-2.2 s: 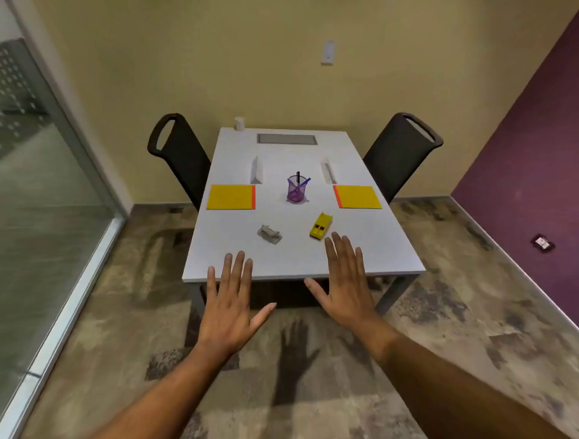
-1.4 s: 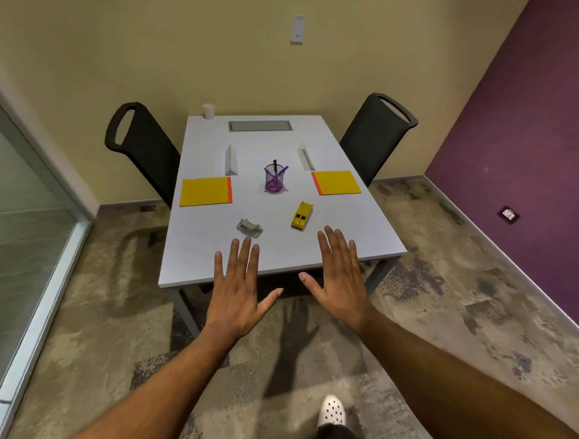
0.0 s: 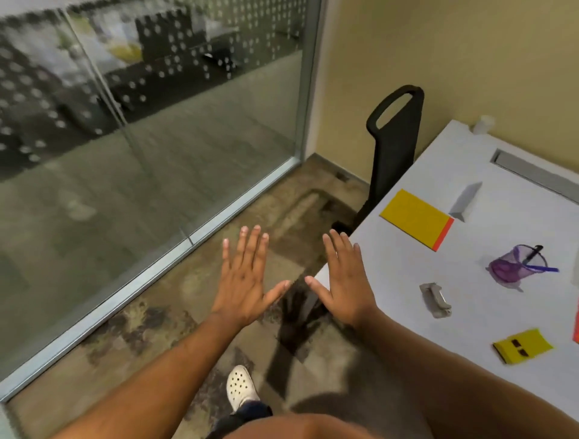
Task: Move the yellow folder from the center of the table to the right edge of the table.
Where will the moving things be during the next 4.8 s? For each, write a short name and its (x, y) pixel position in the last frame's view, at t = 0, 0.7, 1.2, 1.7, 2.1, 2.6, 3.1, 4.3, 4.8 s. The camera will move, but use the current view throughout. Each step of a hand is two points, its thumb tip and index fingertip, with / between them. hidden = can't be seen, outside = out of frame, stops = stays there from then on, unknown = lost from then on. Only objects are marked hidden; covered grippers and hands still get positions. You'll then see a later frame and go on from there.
yellow folder with red strip: (417, 220) (417, 220) (417, 220) (417, 220) (417, 220) (412, 218) (415, 221) (312, 249) (160, 420)
left hand: (286, 279)/(261, 234) (279, 186)/(273, 152) (336, 158)/(346, 135) (368, 179)/(388, 170) (413, 196)/(427, 191) (422, 203)/(421, 201) (442, 204)/(431, 206) (347, 225)/(350, 238) (204, 410)/(200, 426)
right hand: (309, 274)/(328, 236) (303, 182)/(325, 169) (354, 159)/(378, 158) (392, 173)/(415, 190) (407, 222)/(420, 240) (419, 234)/(414, 232) (419, 236)/(415, 233) (294, 269)/(293, 261) outside

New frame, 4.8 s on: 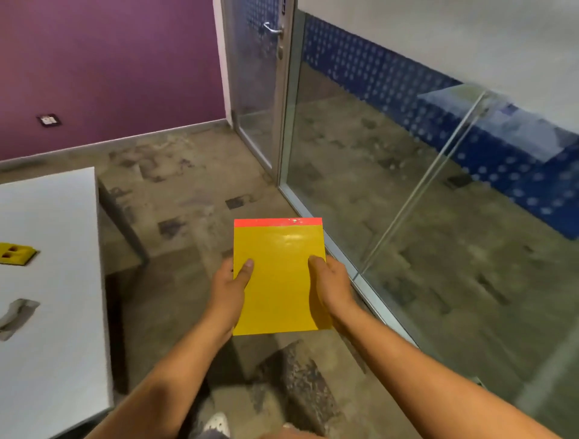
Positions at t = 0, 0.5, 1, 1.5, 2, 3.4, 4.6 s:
yellow folder with red strip: (280, 276) (273, 197) (236, 145) (206, 103) (154, 90) outside outside
left hand: (249, 262)/(255, 259) (249, 184)/(252, 182) (211, 134)/(216, 135) (183, 93)/(189, 94) (130, 85)/(137, 83) outside outside
right hand: (312, 260)/(306, 272) (295, 181)/(291, 188) (252, 126)/(249, 132) (217, 85)/(220, 94) (160, 72)/(161, 79) outside outside

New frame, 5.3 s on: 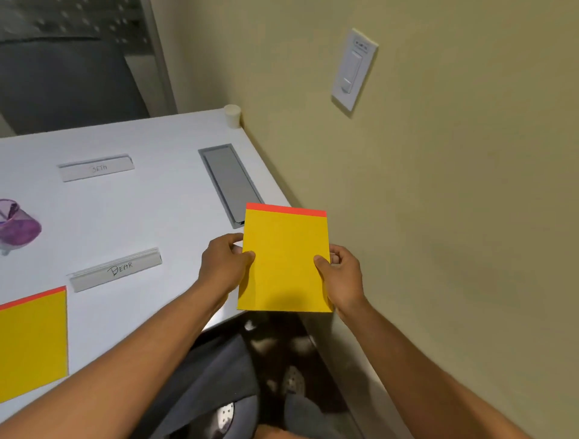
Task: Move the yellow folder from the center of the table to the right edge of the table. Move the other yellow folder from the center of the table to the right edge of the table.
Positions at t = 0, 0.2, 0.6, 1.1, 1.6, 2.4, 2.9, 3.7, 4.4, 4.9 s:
yellow folder with red strip: (286, 259) (280, 259) (274, 242) (270, 234) (271, 233) (274, 224) (269, 226) stops
left hand: (249, 253)/(248, 238) (246, 260)/(240, 247) (251, 242)/(247, 233) (252, 235)/(253, 231) (252, 233)/(254, 233) (252, 230)/(241, 221) (238, 239)/(221, 209) outside unknown
right hand: (319, 255)/(321, 249) (308, 246)/(313, 239) (294, 229)/(298, 224) (288, 221)/(295, 213) (289, 223)/(296, 215) (279, 226)/(283, 210) (259, 244)/(259, 211) outside/(75, 357) unknown

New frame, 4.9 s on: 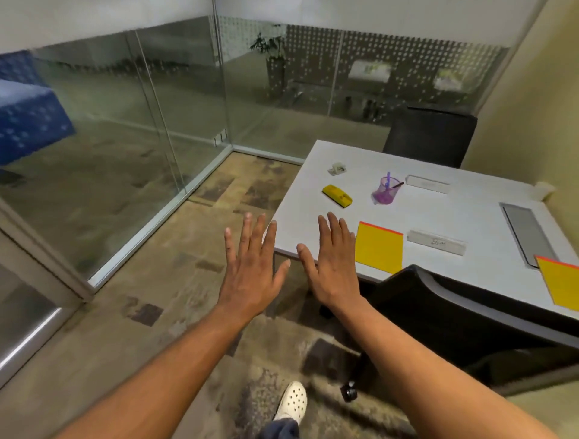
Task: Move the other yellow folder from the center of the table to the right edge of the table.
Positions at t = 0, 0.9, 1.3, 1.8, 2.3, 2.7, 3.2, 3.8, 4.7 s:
yellow folder with red strip: (379, 247) (379, 247) (379, 247) (374, 246) (370, 253) (367, 250) (357, 224) (363, 235) outside
left hand: (287, 261)/(270, 220) (320, 200)/(321, 187) (339, 213)/(344, 204) (361, 224)/(359, 220) (357, 233)/(357, 233) (351, 229)/(349, 230) (344, 200)/(342, 206) (347, 196)/(355, 203) outside
right hand: (304, 242)/(323, 217) (333, 203)/(351, 202) (351, 221)/(363, 218) (385, 239)/(395, 241) (389, 238)/(399, 244) (390, 225)/(391, 237) (387, 204)/(378, 212) (381, 231)/(374, 227) outside

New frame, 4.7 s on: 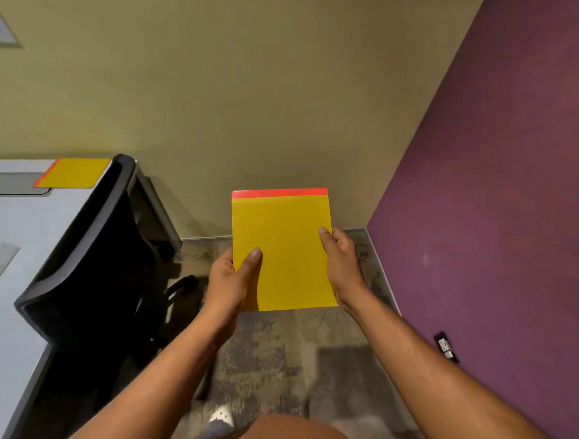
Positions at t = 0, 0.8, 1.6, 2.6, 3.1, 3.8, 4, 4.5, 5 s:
yellow folder with red strip: (284, 250) (239, 157) (155, 115) (89, 161) (71, 171) (76, 176) (76, 176) (74, 174) (72, 170)
left hand: (256, 251)/(259, 246) (216, 149)/(218, 149) (141, 103)/(139, 100) (78, 166)/(69, 171) (63, 177)/(56, 180) (70, 184)/(69, 184) (70, 184)/(71, 184) (69, 186)/(71, 182) (74, 188)/(69, 181)
right hand: (319, 229)/(314, 241) (257, 134)/(258, 141) (167, 96)/(164, 99) (87, 141)/(89, 142) (75, 152)/(74, 152) (77, 157)/(82, 158) (78, 158)/(82, 158) (82, 156)/(76, 154) (82, 156)/(77, 155)

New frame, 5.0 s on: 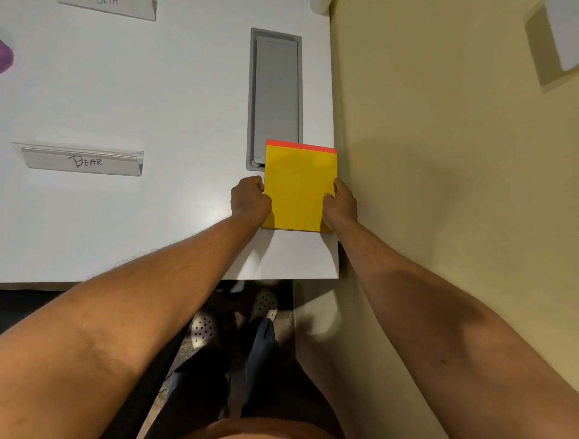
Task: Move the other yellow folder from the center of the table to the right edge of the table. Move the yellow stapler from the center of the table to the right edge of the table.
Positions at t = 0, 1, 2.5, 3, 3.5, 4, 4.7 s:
left hand: (252, 207)/(262, 199) (243, 219)/(243, 188) unknown
right hand: (332, 193)/(340, 179) (321, 220)/(336, 199) unknown

